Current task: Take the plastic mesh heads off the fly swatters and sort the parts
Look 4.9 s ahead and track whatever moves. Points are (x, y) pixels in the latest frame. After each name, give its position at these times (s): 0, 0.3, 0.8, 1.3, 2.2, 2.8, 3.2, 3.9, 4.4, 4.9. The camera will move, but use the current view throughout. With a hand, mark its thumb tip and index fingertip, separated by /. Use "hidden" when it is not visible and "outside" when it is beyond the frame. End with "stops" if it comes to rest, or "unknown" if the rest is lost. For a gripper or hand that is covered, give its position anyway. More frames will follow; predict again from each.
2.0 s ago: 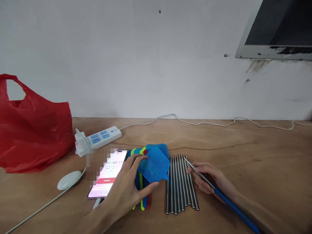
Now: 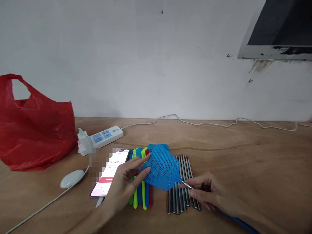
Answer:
blue mesh swatter head: (162, 168) (166, 158) (197, 139) (218, 149) (216, 166) (219, 156) (208, 149) (201, 153) (200, 154) (194, 159)
metal rod with blue handle: (214, 207) (219, 201) (212, 189) (174, 183) (166, 199) (164, 192) (157, 176) (152, 169) (154, 172) (156, 176)
left hand: (150, 169)/(152, 155) (150, 168)/(149, 147) (150, 167)/(152, 175) (165, 199)/(169, 188) (167, 202)/(161, 213) (164, 196)/(158, 208) (155, 180)/(153, 187) (147, 174)/(147, 173) (149, 177)/(150, 176) (151, 180)/(153, 180)
right hand: (188, 192)/(178, 190) (190, 174)/(183, 184) (201, 157)/(199, 159) (199, 162)/(195, 162) (193, 176)/(192, 179) (200, 164)/(198, 165) (210, 153)/(209, 169) (208, 152)/(206, 147) (206, 154)/(204, 148) (202, 159)/(199, 151)

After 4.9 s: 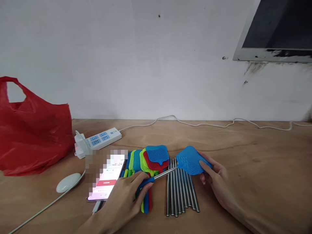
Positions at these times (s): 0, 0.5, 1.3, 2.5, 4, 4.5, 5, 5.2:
blue mesh swatter head: (192, 161) (193, 160) (198, 158) (194, 140) (197, 150) stops
metal rod with blue handle: (154, 178) (156, 179) (161, 178) (223, 188) (234, 219) stops
metal rod: (194, 187) (194, 187) (194, 187) (194, 187) (195, 185) (200, 190) (197, 192) (197, 192)
left hand: (149, 183)/(151, 183) (152, 185)/(152, 185) (151, 186)/(150, 191) (156, 190)/(156, 196) (149, 190)/(143, 195) (150, 191)/(144, 196) (157, 204)/(165, 195) (162, 217)/(176, 194)
right hand: (200, 160)/(197, 152) (201, 160)/(199, 151) (205, 157)/(203, 148) (201, 154)/(202, 167) (194, 177)/(198, 179) (196, 179)/(199, 181) (191, 176)/(187, 177) (190, 182)/(178, 176)

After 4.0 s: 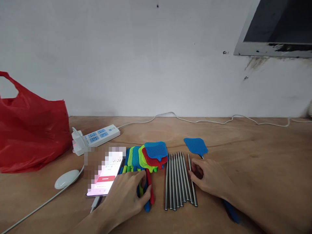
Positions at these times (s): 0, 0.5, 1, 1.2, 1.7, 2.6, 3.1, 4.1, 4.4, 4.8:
metal rod: (167, 182) (167, 182) (167, 182) (167, 182) (167, 199) (157, 223) (160, 223) (176, 195) (177, 184) (191, 150)
metal rod: (193, 180) (198, 185) (193, 183) stops
left hand: (147, 185)/(142, 191) (149, 186)/(143, 191) (155, 199)/(163, 190) (160, 211)/(174, 189) (155, 208)/(175, 203) (157, 226)/(162, 227) (162, 222)/(162, 225) (159, 193)/(166, 189) (161, 190)/(163, 171) (139, 167)/(135, 165)
right hand: (192, 172)/(196, 174) (194, 174)/(197, 176) (190, 172)/(186, 173) (188, 177)/(176, 171) (189, 171)/(179, 169) (189, 169)/(180, 170) (188, 168)/(181, 170) (187, 188)/(185, 198) (184, 182)/(187, 201) (196, 152)/(190, 158)

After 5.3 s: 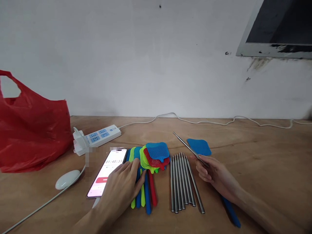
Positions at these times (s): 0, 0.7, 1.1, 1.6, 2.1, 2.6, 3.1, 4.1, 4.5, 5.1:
metal rod: (192, 150) (198, 156) (199, 159) (201, 167) (188, 167) (186, 168) (183, 183) (184, 183) (183, 182) (187, 172)
blue handle grip: (138, 197) (146, 184) (145, 184) (149, 182) (150, 184) (149, 185) (155, 195) (158, 193) (158, 192) (163, 191)
left hand: (144, 168)/(140, 170) (155, 179)/(156, 192) (153, 180)/(159, 178) (152, 180)/(160, 181) (155, 183)/(160, 190) (156, 186)/(158, 190) (161, 196)/(166, 194) (160, 197)/(160, 200) (160, 195)/(159, 198) (162, 194)/(163, 192)
right hand: (198, 154)/(192, 160) (198, 156)/(197, 166) (195, 160)/(194, 157) (201, 153)/(198, 158) (199, 157)/(192, 162) (198, 161)/(192, 164) (189, 180)/(183, 179) (189, 181)/(184, 182) (190, 177)/(184, 178) (196, 164)/(189, 166)

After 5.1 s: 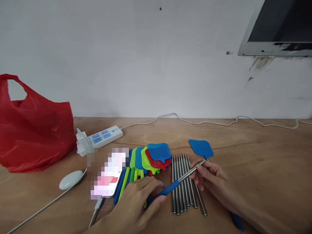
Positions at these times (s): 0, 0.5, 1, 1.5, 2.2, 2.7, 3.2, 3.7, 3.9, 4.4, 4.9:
blue mesh swatter head: (159, 152) (159, 152) (159, 157) (156, 161) (156, 163) (160, 163) (161, 163) (162, 163) (161, 163) (162, 162) (161, 169)
metal rod: (188, 174) (206, 171) (202, 175) (200, 176) (200, 179) (191, 185) (192, 187) (192, 185) (192, 186) (194, 184) (193, 190)
blue handle grip: (164, 193) (234, 207) (234, 208) (232, 206) (234, 211) (236, 214) (236, 217) (237, 216) (236, 216) (237, 215) (239, 221)
left hand: (163, 196)/(164, 194) (157, 181)/(159, 164) (160, 172)/(161, 161) (158, 175)/(158, 161) (158, 177)/(155, 161) (161, 178)/(159, 163) (162, 178)/(160, 165) (162, 178)/(158, 165) (163, 180)/(160, 166) (152, 165)/(153, 155) (154, 165)/(152, 163)
right hand: (197, 165)/(190, 168) (198, 156)/(195, 167) (192, 160)/(185, 167) (191, 166)/(183, 169) (190, 169)/(182, 172) (188, 185)/(179, 181) (187, 187)/(179, 183) (189, 186)/(181, 181) (189, 187)/(180, 182) (189, 184)/(181, 184) (189, 192)/(179, 193)

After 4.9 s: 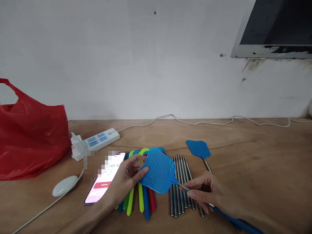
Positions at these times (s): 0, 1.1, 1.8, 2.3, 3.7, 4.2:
blue mesh swatter head: (158, 171) (197, 146) (209, 153) (211, 163) (214, 153) (208, 157)
metal rod: (190, 191) (199, 175) (180, 179) (176, 192) (177, 176) (174, 176)
blue handle grip: (235, 221) (203, 210) (160, 198) (159, 205) (152, 193) (150, 191)
left hand: (151, 167)/(149, 165) (150, 165)/(149, 173) (164, 202)/(162, 202) (170, 205)/(166, 212) (163, 189)/(155, 205) (162, 188)/(155, 204)
right hand: (186, 194)/(177, 195) (197, 159)/(194, 163) (192, 167)/(189, 168) (189, 176)/(190, 179) (209, 151)/(211, 164) (198, 162)/(207, 182)

